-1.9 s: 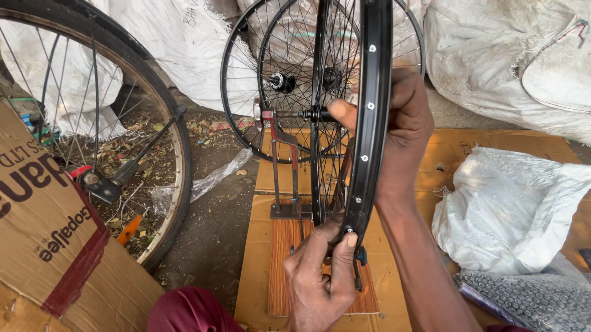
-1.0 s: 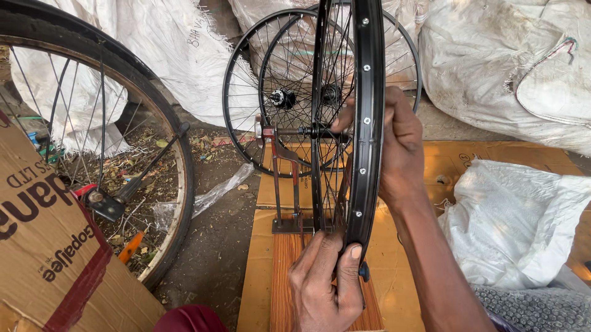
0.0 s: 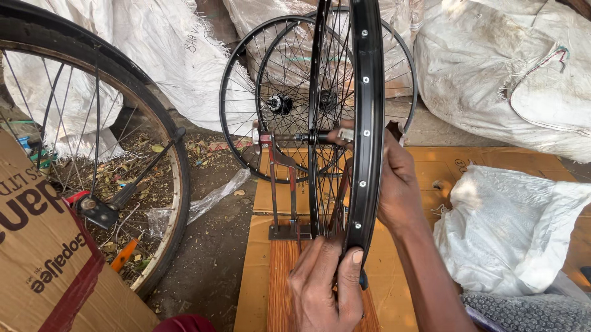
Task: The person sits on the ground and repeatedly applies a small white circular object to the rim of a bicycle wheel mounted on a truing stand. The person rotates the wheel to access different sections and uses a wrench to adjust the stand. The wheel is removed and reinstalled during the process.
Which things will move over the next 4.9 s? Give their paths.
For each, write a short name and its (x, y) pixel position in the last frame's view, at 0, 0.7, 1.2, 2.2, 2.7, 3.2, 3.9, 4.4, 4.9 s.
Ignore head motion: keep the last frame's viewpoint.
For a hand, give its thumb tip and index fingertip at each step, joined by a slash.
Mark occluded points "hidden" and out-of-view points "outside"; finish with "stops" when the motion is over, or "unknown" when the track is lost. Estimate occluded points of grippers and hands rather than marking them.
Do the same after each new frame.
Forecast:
small round silver spoke wrench: (346, 135) (347, 145) (350, 159) (351, 139) (345, 140) (347, 152) (347, 143) (347, 151) (348, 159)
left hand: (353, 247)/(351, 234) (351, 252)/(350, 253) (353, 254)/(349, 260) (353, 252)/(351, 249) (349, 257)/(349, 258) (347, 261)/(349, 264) (351, 259)/(348, 267) (359, 250)/(343, 224) (353, 253)/(351, 259)
right hand: (382, 145)/(350, 127) (362, 155)/(351, 139) (341, 169)/(367, 149) (377, 127)/(345, 118) (351, 143)/(363, 135) (372, 138)/(365, 140) (331, 148)/(380, 151) (360, 153)/(373, 124) (335, 166)/(366, 146)

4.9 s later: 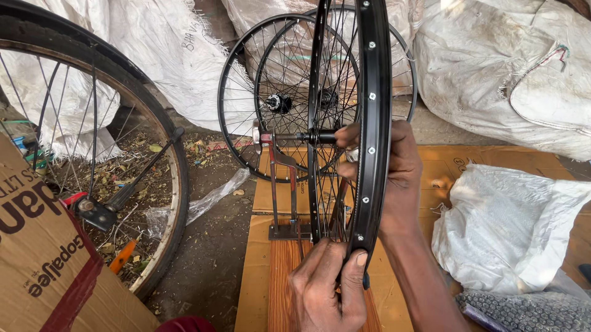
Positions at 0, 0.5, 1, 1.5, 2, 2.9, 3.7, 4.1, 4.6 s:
black spoked bicycle wheel without tire: (342, 136) (345, 139) (345, 139) (343, 139) (344, 143) (350, 176) (348, 192) stops
small round silver spoke wrench: (353, 155) hidden hidden hidden (356, 164) (377, 322) (362, 328) stops
left hand: (358, 250)/(355, 257) (362, 240)/(352, 243) (360, 246)/(355, 229) (358, 248)/(354, 240) (361, 247)/(358, 242) (288, 245)/(304, 241) (350, 249)/(339, 233) (356, 235)/(347, 234) (376, 242)/(346, 248)
right hand: (340, 162)/(371, 142) (366, 139)/(381, 141) (391, 141)/(352, 127) (335, 150)/(378, 164) (346, 172)/(381, 173) (369, 331)/outside outside stops

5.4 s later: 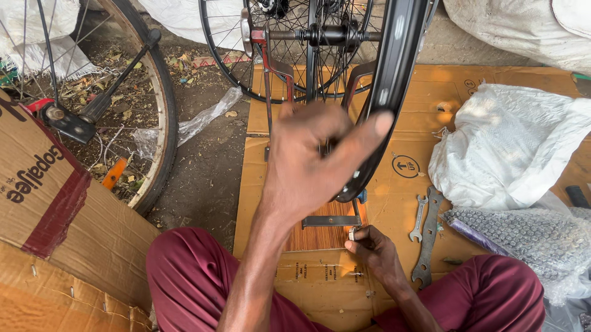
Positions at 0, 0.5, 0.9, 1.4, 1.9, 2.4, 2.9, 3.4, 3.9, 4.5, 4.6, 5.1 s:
black spoked bicycle wheel without tire: (358, 63) (363, 54) (374, 47) (344, 61) (349, 50) (355, 21) stops
small round silver spoke wrench: (353, 234) (353, 234) (352, 233) (396, 195) (379, 141) (363, 4) (365, 6) (366, 9) (368, 11) (368, 9) (368, 7) (367, 17)
left hand: (380, 127)/(334, 162) (390, 89)/(355, 120) (389, 98)/(351, 126) (315, 208)/(318, 186) (326, 206)/(330, 190) (353, 169)/(345, 137) (351, 167)/(345, 139) (359, 154)/(343, 123) (355, 158)/(357, 147) (355, 157)/(359, 149) (356, 158)/(359, 149) (359, 149)/(355, 135)
right hand: (349, 244)/(355, 242) (349, 243)/(355, 242) (348, 245)/(354, 242) (387, 207)/(401, 189) (372, 161)/(386, 125) outside outside/(413, 1) outside outside (368, 13)/outside (343, 15)/outside outside/(403, 5)

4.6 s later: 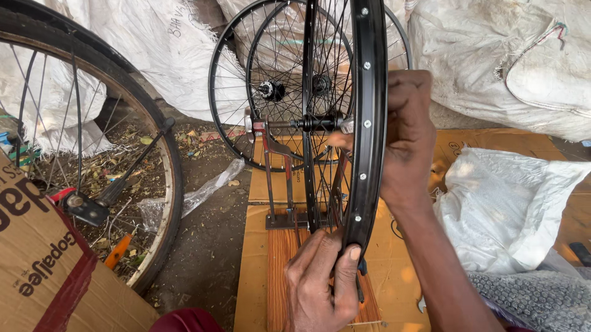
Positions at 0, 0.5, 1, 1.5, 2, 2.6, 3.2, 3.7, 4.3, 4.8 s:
black spoked bicycle wheel without tire: (338, 124) (340, 123) (338, 123) (340, 124) (340, 126) (338, 126) (343, 135) (345, 155) (346, 184) (345, 181)
small round silver spoke wrench: (348, 125) (348, 131) (349, 136) hidden hidden (348, 130) (397, 129) (380, 280) (362, 308) (363, 308)
left hand: (351, 244)/(354, 234) (353, 235)/(349, 220) (353, 244)/(350, 233) (351, 246)/(352, 236) (358, 231)/(344, 208) (354, 234)/(352, 218) (342, 256)/(343, 233) (277, 239)/(299, 227) (346, 239)/(331, 226) (373, 234)/(340, 240)
right hand: (328, 131)/(371, 115) (357, 114)/(376, 119) (385, 119)/(353, 120) (331, 120)/(383, 147) (365, 129)/(378, 105) (326, 137)/(374, 127) (383, 139)/(395, 141) (373, 282)/(378, 286) (356, 312)/(363, 314) (355, 312)/(362, 314)

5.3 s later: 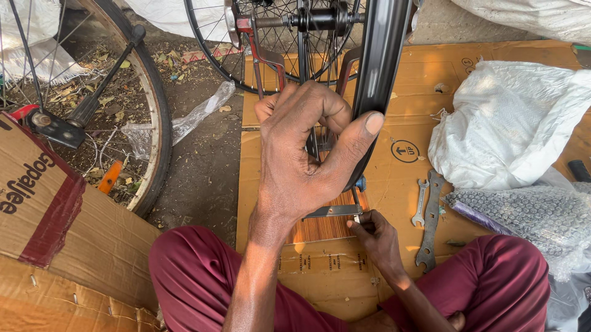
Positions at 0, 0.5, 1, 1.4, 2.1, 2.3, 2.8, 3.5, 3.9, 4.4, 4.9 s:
black spoked bicycle wheel without tire: (347, 55) (347, 54) (348, 54) (349, 53) (345, 49) (344, 50) (346, 49) (343, 47) (347, 45) (361, 49) (333, 51)
small round silver spoke wrench: (356, 219) (357, 219) (356, 219) (356, 219) (356, 219) (356, 219) (357, 219) (356, 219) (356, 219) (357, 218) (380, 208)
left hand: (376, 121)/(339, 144) (372, 126)/(343, 143) (272, 162)/(282, 188) (255, 149)/(276, 159) (371, 140)/(341, 141) (370, 132)/(342, 140) (362, 154)/(341, 168) (378, 111)/(350, 126) (364, 134)/(348, 143) (361, 150)/(351, 154) (304, 184)/(311, 171)
right hand: (350, 222)/(357, 226) (350, 222)/(358, 227) (349, 223)/(360, 229) (350, 224)/(359, 228) (350, 223)/(359, 226) (350, 223)/(360, 227) (350, 223)/(359, 227) (351, 222)/(359, 227) (350, 223)/(360, 227) (350, 223)/(358, 226) (373, 210)/(373, 216)

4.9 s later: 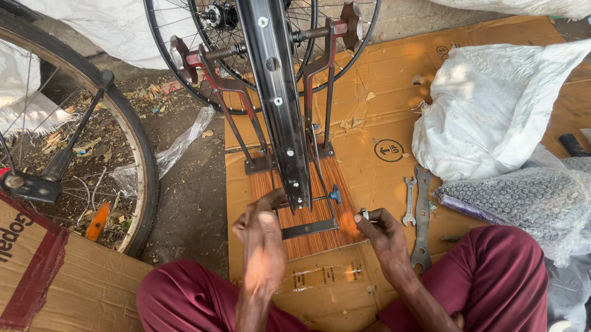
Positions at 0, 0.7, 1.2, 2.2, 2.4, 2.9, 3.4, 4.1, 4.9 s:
black spoked bicycle wheel without tire: (277, 74) (289, 63) (277, 36) (264, 30) (265, 30) (261, 25) (267, 28) (261, 27) (266, 28)
small round silver spoke wrench: (365, 215) (327, 157) (311, 129) (249, 12) hidden hidden hidden outside hidden
left hand: (265, 211)/(281, 192) (267, 209)/(291, 200) (300, 201)/(287, 176) (297, 183)/(289, 154) (298, 181)/(292, 152) (294, 168)/(271, 138) (297, 174)/(297, 159) (299, 162)/(268, 134) (301, 167)/(302, 166)
right hand: (357, 218)/(359, 223) (326, 175)/(328, 161) (291, 70)/(281, 37) (234, 34)/outside (222, 4)/(291, 4) outside (254, 24)/outside outside (227, 10)/(298, 23)

